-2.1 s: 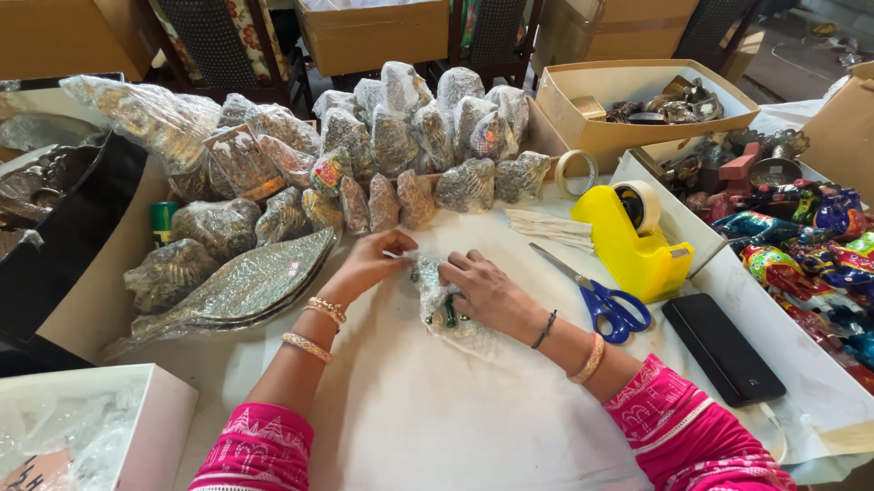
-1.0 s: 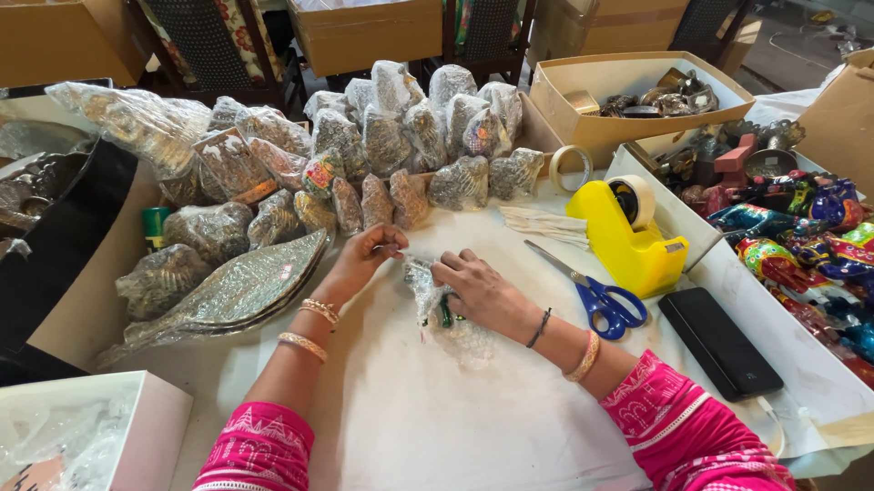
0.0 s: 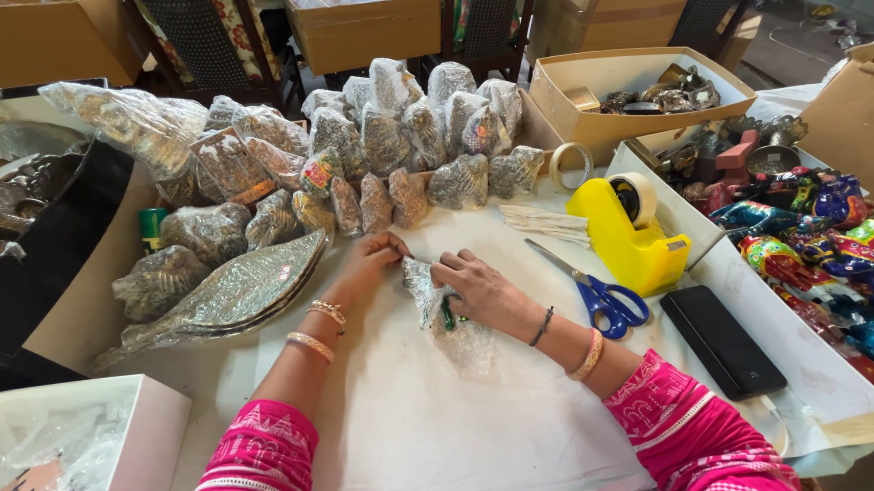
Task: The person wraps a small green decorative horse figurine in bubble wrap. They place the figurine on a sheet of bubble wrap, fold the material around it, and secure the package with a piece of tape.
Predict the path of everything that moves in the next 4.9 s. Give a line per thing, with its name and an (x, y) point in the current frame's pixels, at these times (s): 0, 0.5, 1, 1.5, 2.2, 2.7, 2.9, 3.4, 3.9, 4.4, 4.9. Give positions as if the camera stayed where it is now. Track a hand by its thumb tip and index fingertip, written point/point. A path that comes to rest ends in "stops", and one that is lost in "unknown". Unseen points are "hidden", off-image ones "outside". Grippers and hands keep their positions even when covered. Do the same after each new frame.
left hand: (399, 256)/(403, 254) (404, 273)/(408, 259) (416, 269)/(414, 263) (417, 273)/(418, 265) (417, 268)/(419, 261) (412, 270)/(419, 267) (416, 274)/(418, 266) (408, 269)/(404, 259) (408, 272)/(411, 267) (409, 275)/(414, 269) (425, 275)/(425, 264)
right hand: (454, 303)/(441, 285) (453, 304)/(439, 285) (453, 305)/(440, 285) (438, 290)/(448, 280) (447, 298)/(430, 277) (444, 302)/(430, 277) (444, 300)/(432, 277) (445, 298)/(434, 276) (444, 298)/(435, 274) (443, 301)/(434, 278) (448, 297)/(424, 269)

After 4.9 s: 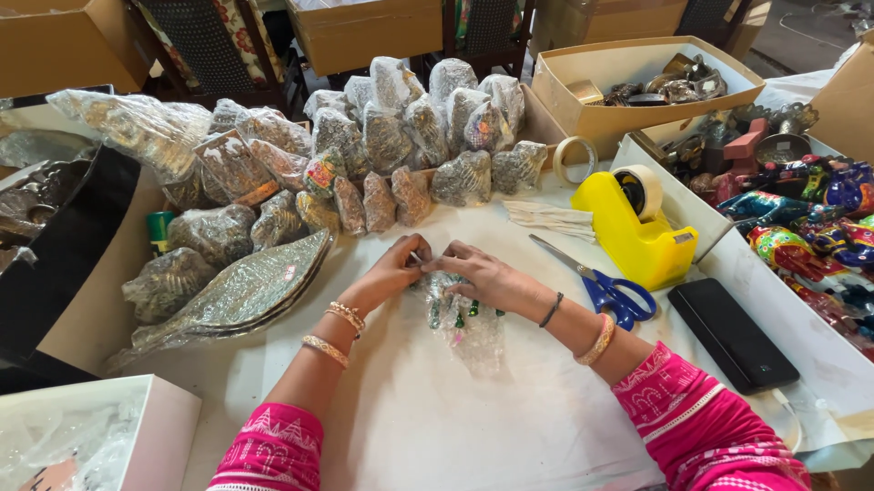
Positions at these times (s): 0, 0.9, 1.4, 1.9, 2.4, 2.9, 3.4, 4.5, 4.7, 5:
green horse figurine: (447, 291) (451, 294) (454, 292) (460, 290) (476, 298) stops
piece of clear tape: hidden hidden hidden hidden hidden hidden (664, 215) (684, 235) (690, 236) (665, 218)
left hand: (427, 274)/(428, 263) (408, 246)/(412, 248) (428, 293)/(432, 261) (445, 299)/(436, 272) (445, 305)/(443, 277) (446, 312)/(443, 277) stops
right hand: (451, 295)/(426, 268) (453, 300)/(426, 273) (450, 296)/(434, 273) (455, 297)/(446, 271) (528, 214)/(527, 209) (682, 224)/(688, 222) (672, 224)/(680, 220) (688, 245)/(688, 243) (688, 251)/(690, 247) (673, 220)/(686, 217)

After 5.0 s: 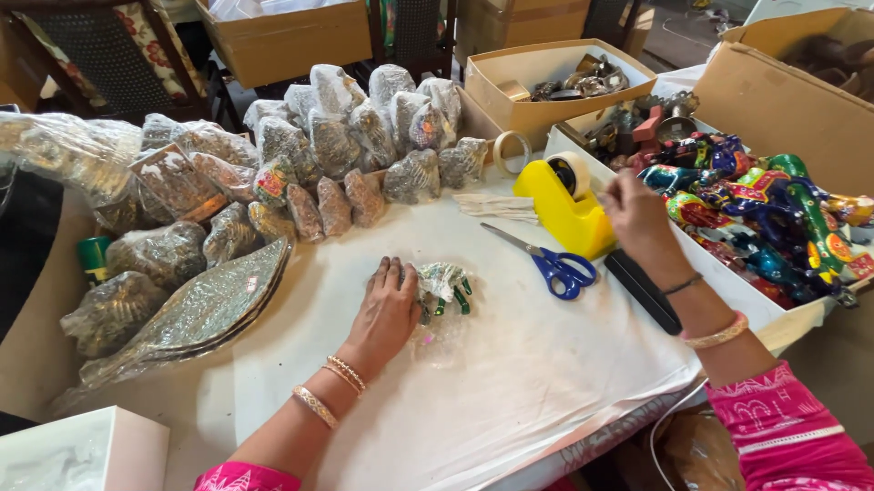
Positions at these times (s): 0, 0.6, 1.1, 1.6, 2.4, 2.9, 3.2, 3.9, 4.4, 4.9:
green horse figurine: (441, 286) (443, 288) (440, 286) (443, 286) (442, 286) (441, 285) (435, 289) (414, 288) (404, 291) (387, 273)
bubble wrap sheet: (441, 315) (442, 314) (439, 313) (440, 313) (439, 313) (443, 314) (442, 318) (433, 317) (428, 312) (391, 288)
piece of clear tape: (595, 195) (399, 256) (403, 264) (405, 264) (407, 264) hidden hidden hidden hidden hidden
left hand: (414, 304)/(409, 266) (417, 308)/(416, 270) (418, 307)/(418, 267) (416, 307)/(416, 268) (415, 310)/(415, 273) (405, 296)/(400, 261) (406, 293)/(399, 258) (412, 298)/(396, 269) (402, 296)/(383, 271) (379, 287)/(362, 262)
right hand: (602, 196)/(613, 193) (403, 256)/(407, 252) (408, 258)/(404, 257) (411, 267)/(403, 257) (408, 273)/(399, 267) (418, 249)/(414, 249) (442, 289)/(421, 267) (421, 299)/(396, 271) (414, 301)/(383, 262) (413, 349)/(404, 304)

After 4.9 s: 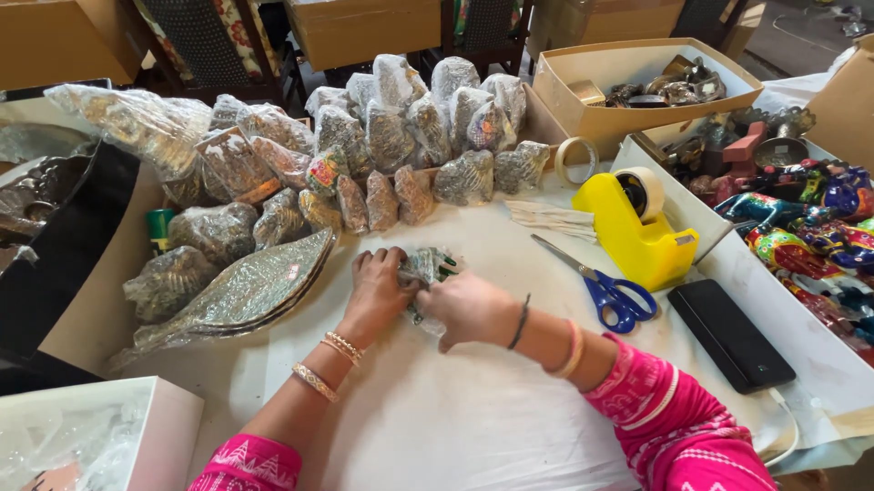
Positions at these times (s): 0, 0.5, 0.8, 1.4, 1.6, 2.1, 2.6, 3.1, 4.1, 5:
left hand: (417, 286)/(403, 258) (415, 286)/(404, 262) (420, 298)/(406, 266) (422, 291)/(406, 261) (413, 295)/(408, 265) (409, 298)/(411, 263) (403, 296)/(406, 258) (403, 292)/(399, 256) (408, 287)/(408, 254) (410, 280)/(406, 253)
right hand: (443, 355)/(440, 308) (422, 287)/(426, 281) (421, 284)/(424, 272) (456, 286)/(457, 272) (458, 258)/(449, 245) (452, 264)/(449, 252) (472, 251)/(468, 255) (451, 270)/(453, 278) (443, 264)/(442, 252) (445, 234)/(447, 230)

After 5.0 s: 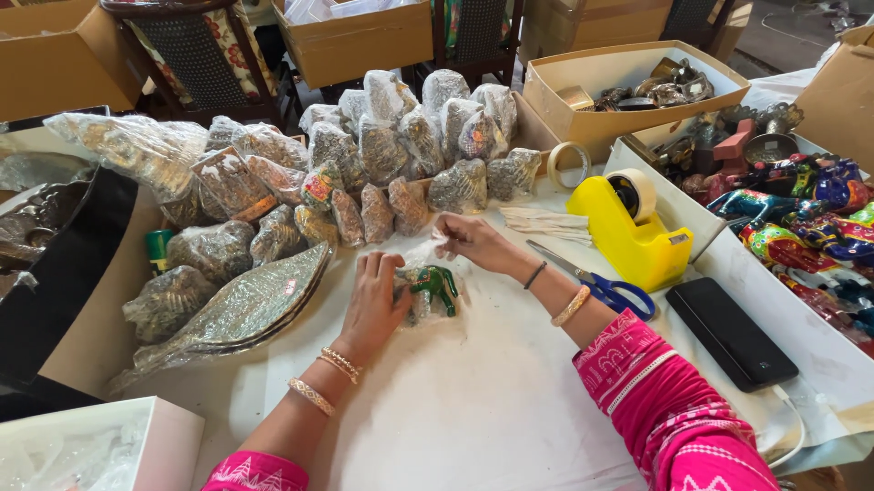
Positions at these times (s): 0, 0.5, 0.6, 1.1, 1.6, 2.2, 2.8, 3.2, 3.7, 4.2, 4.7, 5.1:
green horse figurine: (427, 286) (426, 294) (427, 295) (427, 288) (430, 291) (426, 294) (415, 302) (406, 298) (428, 286) (427, 280) (436, 296) (437, 293)
bubble wrap sheet: (429, 282) (430, 293) (431, 293) (432, 294) (426, 294) (420, 297) (419, 309) (410, 300) (432, 289) (427, 286) (435, 298) (433, 294)
left hand: (405, 290)/(401, 263) (408, 292)/(417, 275) (411, 297)/(420, 275) (438, 294)/(437, 283) (434, 293)/(438, 269) (429, 293)/(434, 265) (418, 272)/(414, 252) (379, 281)/(381, 258) (393, 281)/(393, 262) (391, 275)/(390, 261) (402, 280)/(399, 263) (398, 274)/(400, 263)
right hand: (439, 243)/(441, 239) (451, 288)/(441, 287) (451, 291)/(441, 290) (449, 291)/(441, 273) (450, 288)/(442, 266) (452, 281)/(445, 271) (440, 290)/(445, 279) (436, 292)/(445, 277) (453, 266)/(450, 249) (433, 288)/(415, 256) (428, 285)/(407, 260) (428, 266)/(422, 256)

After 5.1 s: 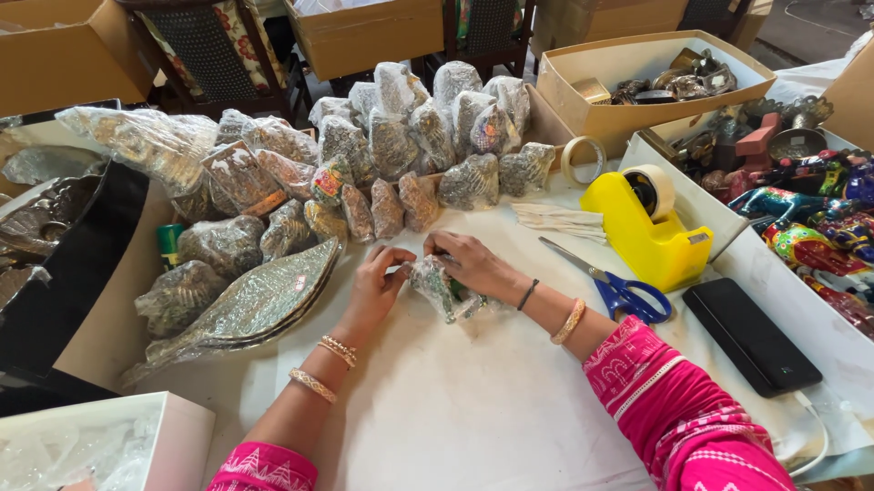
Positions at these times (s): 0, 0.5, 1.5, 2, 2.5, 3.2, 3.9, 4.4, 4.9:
green horse figurine: (447, 288) (449, 289) (454, 290) (469, 290) (462, 297) (472, 291) (476, 284) (478, 292) (482, 296)
bubble wrap sheet: (442, 289) (445, 290) (453, 296) (468, 300) (465, 299) (474, 301) (478, 296) (481, 300) (485, 301)
left hand: (407, 268)/(410, 258) (406, 271)/(405, 265) (412, 273)/(411, 262) (455, 331)/(453, 294) (435, 290)/(431, 268) (445, 286)/(446, 264) (461, 289)/(447, 259) (458, 295)/(465, 284) (472, 324)/(476, 296)
right hand: (438, 260)/(431, 250) (435, 267)/(428, 258) (434, 263)/(427, 257) (459, 281)/(451, 269) (467, 286)/(454, 273) (461, 262)/(460, 258) (468, 258)/(470, 259) (499, 286)/(488, 283) (499, 294)/(491, 288)

